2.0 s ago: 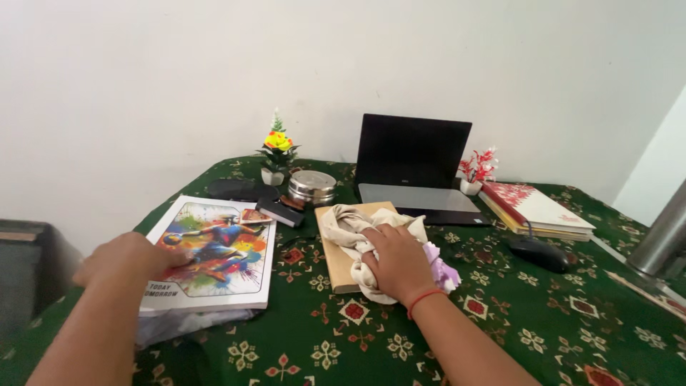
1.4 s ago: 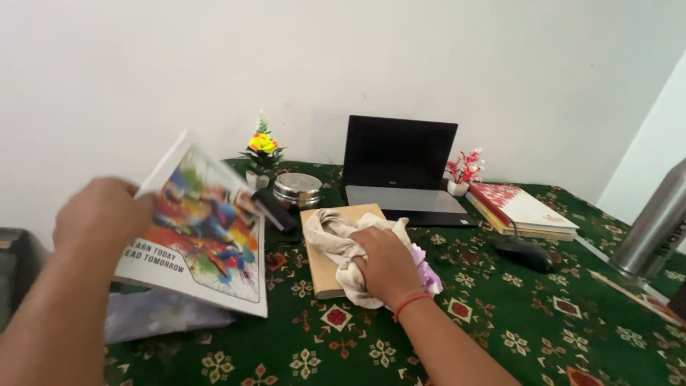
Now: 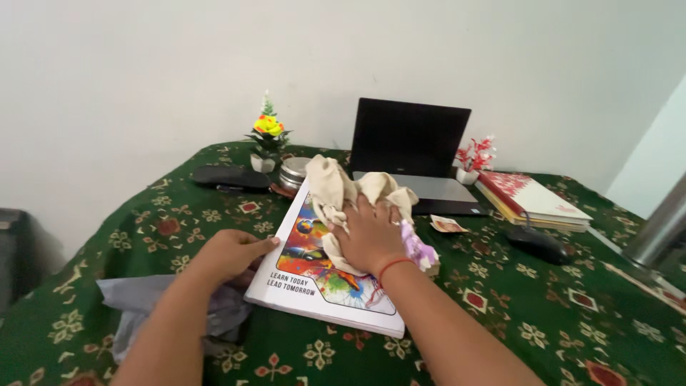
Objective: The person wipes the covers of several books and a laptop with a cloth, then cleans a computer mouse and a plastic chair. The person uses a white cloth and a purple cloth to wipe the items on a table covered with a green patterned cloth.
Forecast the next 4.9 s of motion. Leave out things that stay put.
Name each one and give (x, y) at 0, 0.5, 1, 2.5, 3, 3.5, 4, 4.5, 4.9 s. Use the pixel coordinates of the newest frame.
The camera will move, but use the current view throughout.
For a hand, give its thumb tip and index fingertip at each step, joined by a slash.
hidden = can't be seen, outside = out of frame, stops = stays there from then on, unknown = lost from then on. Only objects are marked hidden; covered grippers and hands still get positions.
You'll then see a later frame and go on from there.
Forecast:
white notebook with colorful front and blue back: (327, 268) (342, 239) (345, 223) (347, 241) (347, 250) (352, 242) (293, 181) (153, 265) (141, 277)
cream cloth with purple patch: (364, 214) (426, 225) (466, 220) (347, 249) (347, 195) (467, 239) (470, 246) stops
thin grey-lilac floral cloth: (166, 311) (166, 311) (166, 311) (166, 311) (166, 311) (166, 311) (166, 311) (125, 317) (96, 322)
left hand: (275, 240)/(261, 256) (295, 228)/(281, 227) (355, 254)/(369, 238) (265, 191)/(265, 211) (293, 214)/(274, 219) (305, 230)/(276, 229) (207, 121)/(223, 141) (45, 302)/(29, 320) (164, 379)/(130, 266)
right hand: (332, 226)/(346, 208) (415, 233)/(420, 229) (471, 220)/(478, 203) (325, 294)/(326, 269) (322, 214)/(330, 183) (450, 242)/(468, 227) (353, 201)/(330, 206) (193, 264)/(224, 230) (202, 286)/(226, 252)

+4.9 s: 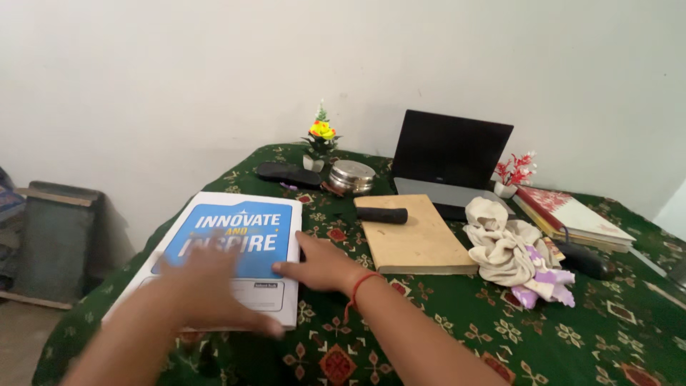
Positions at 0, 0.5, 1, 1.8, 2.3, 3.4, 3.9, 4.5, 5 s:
white notebook with colorful front and blue back: (220, 257) (242, 196) (218, 245) stops
thin grey-lilac floral cloth: (248, 263) (234, 268) (394, 197) (407, 229) (404, 224) (419, 212) (407, 233) (409, 228) (404, 223)
left hand: (261, 334)/(229, 243) (236, 201)/(243, 196) (340, 235)/(311, 231) (365, 226)/(375, 224) (376, 219)/(371, 204) (394, 230)/(396, 205) (396, 232)/(396, 220) (382, 221)/(393, 221) (377, 229)/(373, 218)
right hand: (281, 266)/(295, 241) (257, 296)/(262, 251) (416, 215)/(414, 213) (424, 229)/(412, 213) (409, 231)/(431, 191) (419, 224)/(425, 202) (422, 233)/(404, 224) (423, 228)/(409, 222) (407, 233)/(395, 216)

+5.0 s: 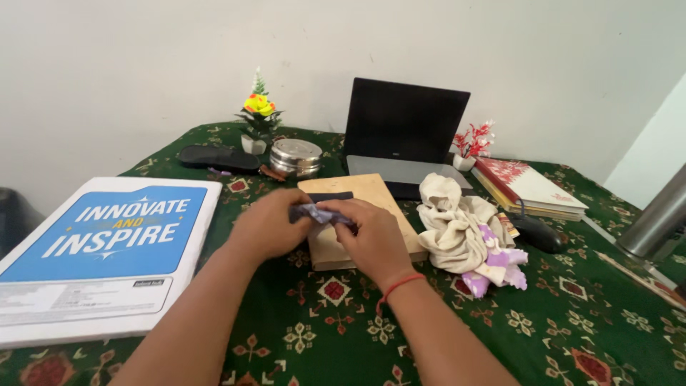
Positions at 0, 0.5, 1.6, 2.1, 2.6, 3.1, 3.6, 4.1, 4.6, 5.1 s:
thin grey-lilac floral cloth: (322, 214) (329, 205) (332, 206) (369, 178) (360, 202) (371, 228) (320, 202) (346, 150) (345, 184) (344, 180)
black glasses case: (219, 159) (235, 158) (219, 123) (368, 227) (364, 234) (355, 241) (305, 208) (308, 205) (320, 198) (314, 200)
left hand: (307, 219)/(303, 207) (238, 180)/(222, 139) (228, 149)/(204, 118) (357, 234)/(361, 226) (354, 251)/(347, 224) (351, 224)/(339, 195) (302, 176)/(292, 171) (300, 191)/(295, 171) (307, 189)/(308, 160) (322, 189)/(299, 169)
right hand: (336, 223)/(321, 204) (347, 214)/(335, 194) (350, 215)/(347, 195) (377, 199)/(373, 170) (367, 208)/(364, 209) (384, 235)/(382, 231) (318, 202)/(317, 171) (356, 156)/(365, 121) (332, 202)/(341, 174) (334, 195)/(336, 184)

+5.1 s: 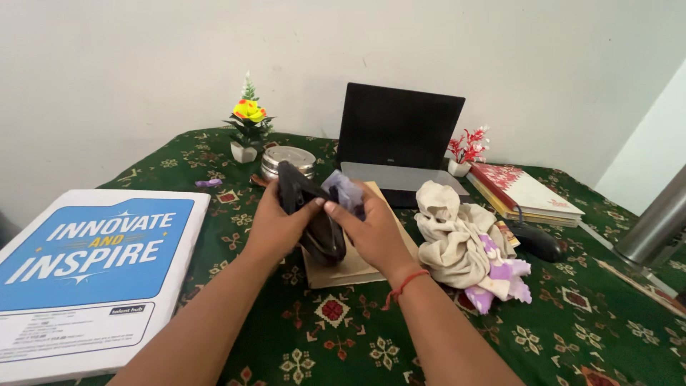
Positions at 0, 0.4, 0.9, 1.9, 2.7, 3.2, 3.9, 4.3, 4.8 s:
thin grey-lilac floral cloth: (343, 192) (310, 198) (308, 204) hidden hidden hidden hidden hidden hidden
black glasses case: (312, 212) (286, 203) (291, 197) (295, 191) (316, 198) (262, 171) (196, 175) (203, 177) (203, 177)
black flashlight with strap: (314, 209) (314, 209) (314, 209) (314, 209) (314, 209) (314, 209) (314, 209) (314, 209) (349, 216)
left hand: (320, 201)/(295, 180) (299, 201)/(273, 189) (299, 207)/(273, 179) (298, 186)/(295, 181) (319, 190)/(303, 185) (226, 157)/(238, 160) (222, 178)/(189, 168) (249, 196)/(231, 178) (350, 248)/(338, 205)
right hand: (332, 208)/(335, 196) (312, 204)/(316, 192) (308, 211)/(309, 207) (318, 227)/(333, 163) (328, 216)/(330, 180) (272, 214)/(278, 176) (230, 191)/(223, 169) (267, 212)/(259, 196) (382, 256)/(395, 229)

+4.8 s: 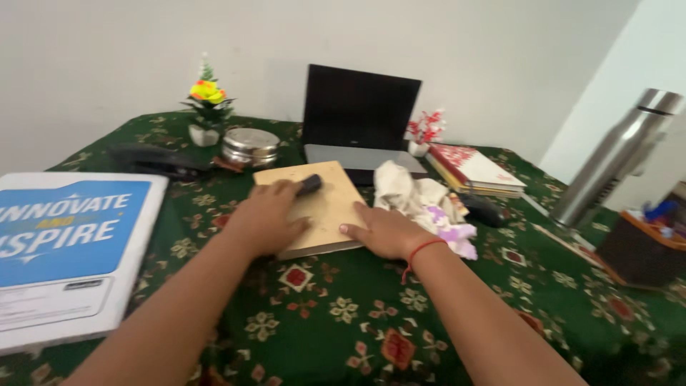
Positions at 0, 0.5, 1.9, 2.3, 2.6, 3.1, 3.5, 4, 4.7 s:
cream cloth with purple patch: (422, 206) (417, 197) (406, 209) (325, 205) (302, 198) (325, 173) (379, 178) (386, 205) (378, 160)
tan paper-covered book: (316, 209) (316, 209) (316, 209) (308, 210) (305, 212) (298, 209) (310, 196) (327, 172) (324, 169)
black flashlight with strap: (302, 188) (357, 177) (195, 197) stops
left hand: (307, 221)/(294, 181) (351, 185)/(340, 172) (309, 198)/(265, 192) (268, 197)/(252, 193) (255, 167)/(247, 186) (288, 193)/(240, 188) (288, 177)/(264, 171) (289, 159)/(278, 157) (306, 164)/(305, 145)
right hand: (337, 226)/(350, 202) (433, 196)/(429, 180) (398, 205)/(402, 186) (304, 233)/(310, 200) (275, 214)/(275, 188) (304, 186)/(320, 172) (391, 195)/(390, 187) (365, 165)/(348, 153) (386, 140)/(386, 131)

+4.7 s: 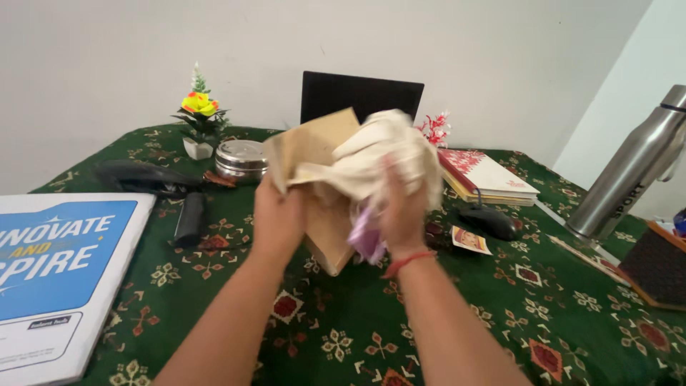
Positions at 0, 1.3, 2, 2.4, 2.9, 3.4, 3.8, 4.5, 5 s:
cream cloth with purple patch: (381, 177) (382, 227) (382, 227) (382, 227) (382, 227) (382, 227) (402, 218) (382, 216) (370, 215)
tan paper-covered book: (322, 188) (128, 153) (22, 270) (43, 280) (87, 267) (91, 259) (88, 269) stops
small orange and white sachet: (471, 240) (471, 240) (471, 240) (471, 240) (471, 240) (471, 240) (471, 240) (476, 221) (481, 204)
left hand: (303, 182)/(302, 161) (40, 171)/(12, 158) outside outside outside (11, 256)/outside (265, 205)/(249, 184) (392, 241)/(394, 229) (441, 252)/(420, 186)
right hand: (388, 154)/(389, 143) (159, 173)/(178, 161) (18, 333)/(72, 270) (13, 348)/(65, 286) (66, 319)/(109, 266) (87, 329)/(135, 251) (328, 212)/(333, 189) (483, 253)/(472, 227) (469, 204)/(456, 189)

